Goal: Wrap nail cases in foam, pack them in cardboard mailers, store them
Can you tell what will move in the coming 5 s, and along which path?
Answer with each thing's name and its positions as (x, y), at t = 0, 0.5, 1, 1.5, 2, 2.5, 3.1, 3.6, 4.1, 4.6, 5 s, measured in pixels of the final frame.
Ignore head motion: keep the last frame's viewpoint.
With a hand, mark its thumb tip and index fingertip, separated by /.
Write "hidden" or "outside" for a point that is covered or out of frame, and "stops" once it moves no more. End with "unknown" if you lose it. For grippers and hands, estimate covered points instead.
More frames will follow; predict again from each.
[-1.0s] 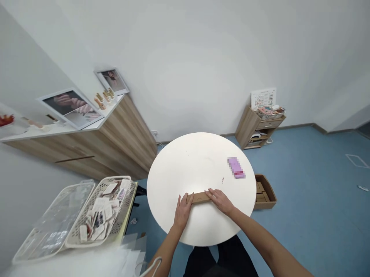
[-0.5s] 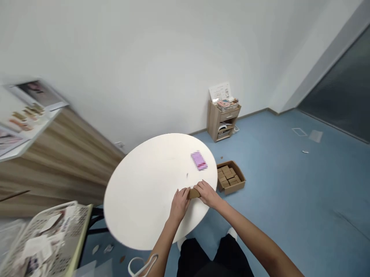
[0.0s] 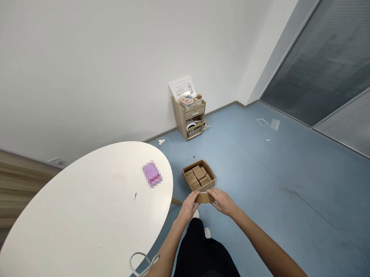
brown cardboard mailer with white label: (204, 197) (203, 173) (193, 170) (190, 174) (190, 171) hidden hidden hidden hidden hidden hidden
left hand: (198, 202)/(202, 193) (197, 178)/(202, 172) (192, 183)/(193, 174) (194, 185)/(192, 179) (201, 184)/(200, 181) (173, 238)/(171, 227) outside unknown
right hand: (213, 200)/(206, 192) (211, 171)/(211, 171) (197, 171)/(197, 171) (194, 176)/(193, 175) (204, 176)/(203, 177) (186, 193)/(184, 194) outside outside outside unknown

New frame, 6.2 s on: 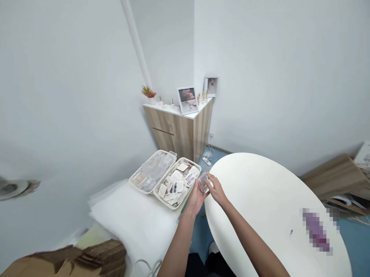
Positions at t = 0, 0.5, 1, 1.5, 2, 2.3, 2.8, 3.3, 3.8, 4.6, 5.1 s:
clear hinged plastic nail case: (203, 183) (234, 189) (240, 194) (236, 196) (236, 206) (236, 206) (236, 206) (236, 206) (236, 206) (234, 203) (240, 207)
card of pink press-on nails: hidden hidden hidden hidden hidden hidden hidden hidden (220, 190) (232, 206) (232, 206)
left hand: (197, 179)/(203, 175) (237, 193)/(234, 184) (243, 194)/(238, 186) (226, 188)/(231, 189) (223, 199)/(222, 197) (196, 200)/(194, 190) (181, 209)/(174, 197) (180, 209)/(174, 197) (204, 206)/(199, 192) (225, 218)/(227, 203) (231, 228)/(235, 212)
right hand: (206, 180)/(204, 172) (237, 187)/(233, 180) (244, 191)/(240, 183) (251, 193)/(247, 195) (250, 204)/(247, 204) (224, 187)/(223, 183) (184, 201)/(182, 203) (186, 195)/(184, 198) (224, 191)/(224, 192) (242, 205)/(242, 203) (253, 210)/(249, 205)

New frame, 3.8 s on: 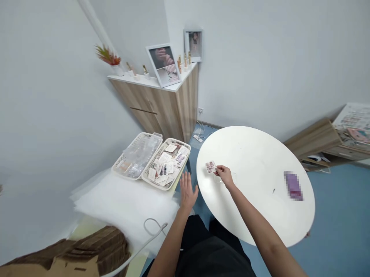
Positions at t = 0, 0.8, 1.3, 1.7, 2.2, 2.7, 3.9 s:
clear hinged plastic nail case: (228, 178) (224, 176) (230, 178) (226, 180) (227, 180) (240, 181) (240, 181)
card of pink press-on nails: (210, 167) (240, 181) stops
left hand: (195, 185)/(189, 172) (216, 190)/(218, 176) (223, 197)/(225, 184) (217, 190)/(222, 177) (217, 193)/(225, 182) (229, 194)/(231, 183) (152, 244)/(151, 231)
right hand: (214, 168)/(215, 168) (232, 176)/(232, 174) (241, 180)/(238, 175) (230, 185)/(226, 178) (226, 192)/(225, 181) (241, 190)/(237, 180) (166, 224)/(158, 222)

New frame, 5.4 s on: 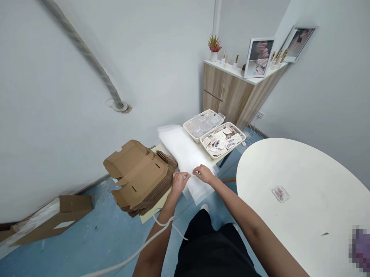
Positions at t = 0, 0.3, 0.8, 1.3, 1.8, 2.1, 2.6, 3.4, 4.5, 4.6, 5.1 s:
clear hinged plastic nail case: (280, 194) (280, 194) (280, 194) (280, 194) (280, 194) (280, 194) (285, 190) (309, 196) (324, 217) (321, 217) (337, 231)
card of pink press-on nails: (280, 194) (280, 194) (280, 194) (280, 194) (280, 194) (280, 194) (292, 191) (310, 196) (308, 213) (305, 213) hidden
white foam wrapping sheet: (188, 160) (187, 161) (186, 160) (204, 158) (268, 190) (267, 197) (262, 195) (276, 206) (296, 210) (296, 210) (303, 213)
left hand: (190, 175)/(190, 176) (189, 175)/(191, 175) (189, 175)/(190, 166) (215, 177)/(223, 173) (263, 202)/(270, 195) (267, 219)/(266, 199) (271, 213)/(266, 195) (274, 215)/(278, 197) (279, 220)/(287, 215) (277, 220)/(285, 217) (281, 219)/(283, 222)
right hand: (195, 173)/(192, 174) (193, 173)/(191, 174) (196, 171)/(193, 170) (245, 178)/(239, 178) (311, 236)/(298, 223) (300, 243)/(289, 234) (292, 198)/(291, 195) (305, 194)/(306, 196) (305, 209)/(303, 206) (301, 209)/(298, 205) (295, 235)/(301, 224)

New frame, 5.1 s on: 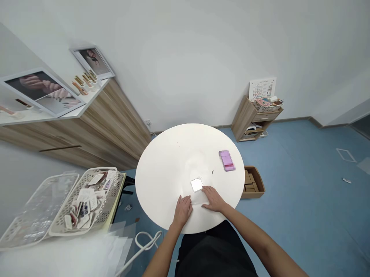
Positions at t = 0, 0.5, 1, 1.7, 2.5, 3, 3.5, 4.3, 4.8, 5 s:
white foam wrapping sheet: (197, 182) (195, 182) (193, 182) (193, 181) stops
left hand: (189, 205)/(193, 204) (185, 202)/(187, 203) (191, 201)/(194, 189) (191, 197)/(195, 187) (190, 185)/(190, 183) (191, 184)/(194, 179) (192, 191)/(195, 182) (186, 181)/(189, 174) (188, 188)/(191, 176) (187, 188)/(191, 178)
right hand: (202, 203)/(201, 190) (207, 193)/(206, 194) (204, 185)/(206, 186) (201, 192)/(195, 189) (199, 184)/(197, 182) (198, 182)/(195, 179) (198, 190)/(195, 182) (194, 177)/(192, 175) (195, 185)/(191, 176) (197, 185)/(192, 177)

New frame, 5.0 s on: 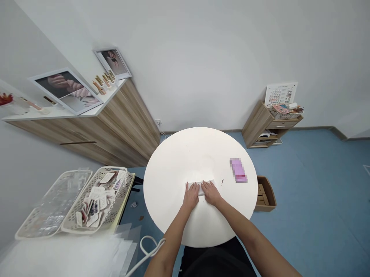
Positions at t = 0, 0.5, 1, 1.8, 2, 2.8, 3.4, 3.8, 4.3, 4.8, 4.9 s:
white foam wrapping sheet: (200, 187) (202, 191) (199, 190) (195, 188) (198, 185) (200, 183) (198, 181) (198, 178) stops
left hand: (196, 196)/(200, 185) (205, 204)/(207, 190) (201, 204)/(203, 190) (192, 196)/(192, 199) (198, 196)/(198, 196) (199, 200)/(205, 192) (197, 183)/(199, 178) (196, 192)/(201, 181) (199, 190)/(201, 179) (177, 203)/(181, 196) (159, 220)/(163, 213)
right hand: (206, 194)/(200, 185) (216, 191)/(218, 188) (207, 194)/(205, 190) (200, 212)/(198, 193) (201, 207)/(199, 188) (209, 201)/(201, 193) (203, 181)/(200, 181) (202, 174)/(199, 171) (205, 187)/(199, 177) (192, 183)/(186, 179) (177, 191)/(171, 190)

